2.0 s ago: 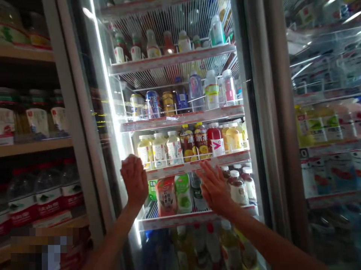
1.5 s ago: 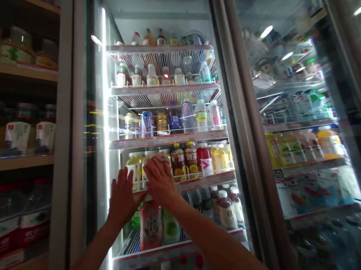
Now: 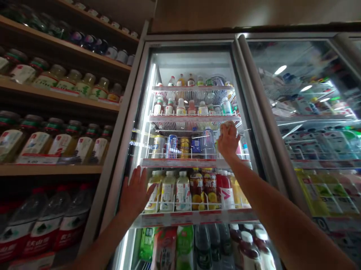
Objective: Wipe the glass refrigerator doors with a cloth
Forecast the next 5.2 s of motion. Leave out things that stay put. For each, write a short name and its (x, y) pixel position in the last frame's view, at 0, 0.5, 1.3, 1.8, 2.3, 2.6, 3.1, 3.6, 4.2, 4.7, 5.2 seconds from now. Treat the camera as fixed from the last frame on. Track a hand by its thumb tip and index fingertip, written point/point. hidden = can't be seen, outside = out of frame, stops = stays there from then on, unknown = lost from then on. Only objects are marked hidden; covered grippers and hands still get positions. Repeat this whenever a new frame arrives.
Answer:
small white cloth: (228, 128) (166, 130) (124, 196) (138, 210) (169, 204) (185, 201) (219, 191) (258, 247) (249, 251) outside (198, 258)
left hand: (152, 183)/(144, 169) (145, 188)/(143, 174) (109, 204)/(107, 186) (119, 227)/(118, 208) (144, 237)/(143, 214) (169, 237)/(167, 213) (195, 244)/(195, 219) outside/(221, 249) outside outside outside
right hand: (213, 139)/(212, 128) (172, 136)/(166, 128) (133, 198)/(121, 198) (147, 227)/(134, 221) (176, 217)/(165, 208) (194, 215)/(183, 205) (225, 217)/(213, 205) (274, 265)/(254, 248) outside outside outside

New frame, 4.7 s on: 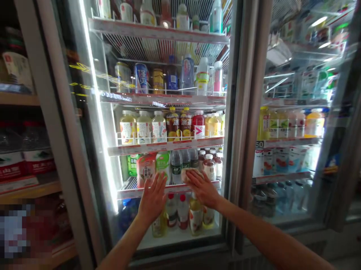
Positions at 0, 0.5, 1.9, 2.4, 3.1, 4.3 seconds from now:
small white cloth: (187, 175) (168, 167) (151, 166) (204, 159) (221, 178) (148, 180)
left hand: (167, 190)/(168, 176) (142, 192)/(144, 178) (109, 192)/(104, 174) (165, 185)/(165, 169) (176, 191)/(175, 176) (121, 199)/(126, 183)
right hand: (194, 183)/(184, 175) (172, 185)/(163, 175) (156, 189)/(146, 178) (201, 177)/(196, 165) (217, 185)/(218, 171) (151, 190)/(142, 178)

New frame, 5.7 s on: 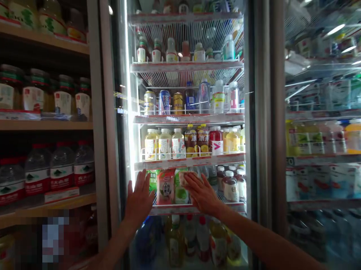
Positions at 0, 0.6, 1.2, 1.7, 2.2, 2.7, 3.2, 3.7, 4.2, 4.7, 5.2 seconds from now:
small white cloth: (185, 179) (220, 168) (234, 146) (233, 125) (250, 112) (201, 132) (172, 144) (145, 123) (136, 157) (191, 163) (213, 173)
left hand: (151, 189)/(150, 173) (178, 179)/(178, 164) (177, 168)/(173, 153) (163, 161)/(159, 146) (157, 150)/(151, 135) (157, 151)/(151, 137) (145, 161)/(141, 148) (122, 168)/(119, 153) (116, 170)/(110, 154) (155, 181)/(153, 165) (180, 202)/(182, 186)
right hand: (191, 186)/(183, 177) (224, 174)/(217, 162) (235, 155)/(234, 140) (224, 138)/(225, 123) (231, 127)/(232, 113) (205, 143)/(200, 131) (176, 154)/(168, 142) (146, 147)/(137, 135) (146, 165)/(133, 157) (196, 176)/(187, 167) (219, 191)/(209, 181)

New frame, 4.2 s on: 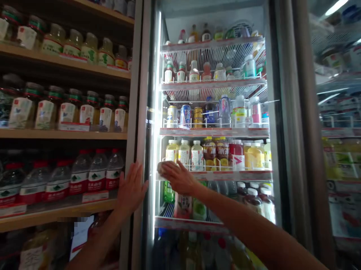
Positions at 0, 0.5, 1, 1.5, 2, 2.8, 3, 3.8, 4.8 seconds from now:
small white cloth: (163, 169) (215, 178) (239, 191) (263, 212) (246, 195) (195, 219) (191, 210) (155, 188) (189, 172)
left hand: (146, 180)/(142, 164) (179, 194)/(178, 178) (204, 220)/(205, 202) (219, 226)/(221, 208) (206, 224)/(208, 205) (172, 226)/(173, 208) (162, 221)/(164, 203) (139, 217)/(141, 198) (159, 189)/(159, 173)
right hand: (171, 177)/(161, 168) (221, 193)/(211, 182) (246, 212)/(235, 199) (275, 225)/(261, 210) (253, 223)/(242, 206) (207, 230)/(193, 219) (198, 224)/(185, 211) (163, 210)/(151, 199) (196, 188)/(185, 176)

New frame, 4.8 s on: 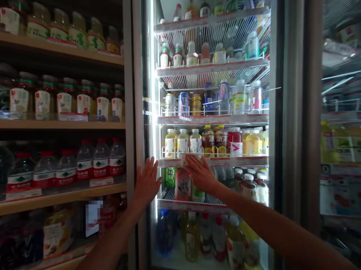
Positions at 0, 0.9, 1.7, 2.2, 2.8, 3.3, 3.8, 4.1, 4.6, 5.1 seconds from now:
small white cloth: (187, 161) (178, 118) (251, 121) (262, 128) (278, 135) (254, 181) (253, 172) (241, 176) (217, 192) (201, 197)
left hand: (158, 176)/(158, 162) (152, 148)/(145, 134) (205, 136)/(203, 122) (215, 142)/(217, 127) (218, 160)/(219, 145) (220, 182)/(220, 169) (218, 198)/(218, 184) (211, 204)/(209, 190) (194, 203)/(193, 187) (178, 201)/(179, 186)
right hand: (193, 177)/(183, 165) (178, 137)/(171, 127) (248, 139)/(240, 128) (260, 143)/(257, 129) (267, 160)/(272, 145) (260, 187)/(252, 173) (257, 197)/(248, 184) (246, 202)/(236, 188) (223, 205)/(212, 193) (208, 206)/(196, 196)

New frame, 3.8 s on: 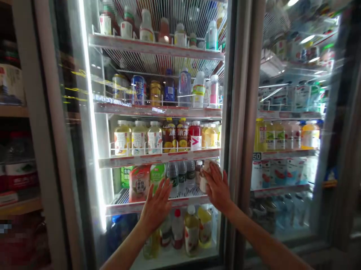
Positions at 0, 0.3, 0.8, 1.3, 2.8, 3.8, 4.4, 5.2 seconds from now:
small white cloth: (206, 169) (196, 174) (172, 194) (153, 203) (172, 145) (89, 118) (124, 105) (171, 120)
left hand: (172, 201)/(173, 186) (163, 209)/(163, 193) (144, 211)/(145, 194) (124, 213)/(126, 195) (174, 159)/(176, 145) (104, 118)/(87, 108) (137, 110)/(126, 97) (178, 133)/(176, 117)
right hand: (208, 193)/(201, 181) (198, 200)/(190, 187) (177, 207)/(166, 196) (160, 211)/(147, 203) (204, 154)/(209, 140) (205, 153)/(209, 140) (228, 141)/(235, 125) (211, 139)/(215, 124)

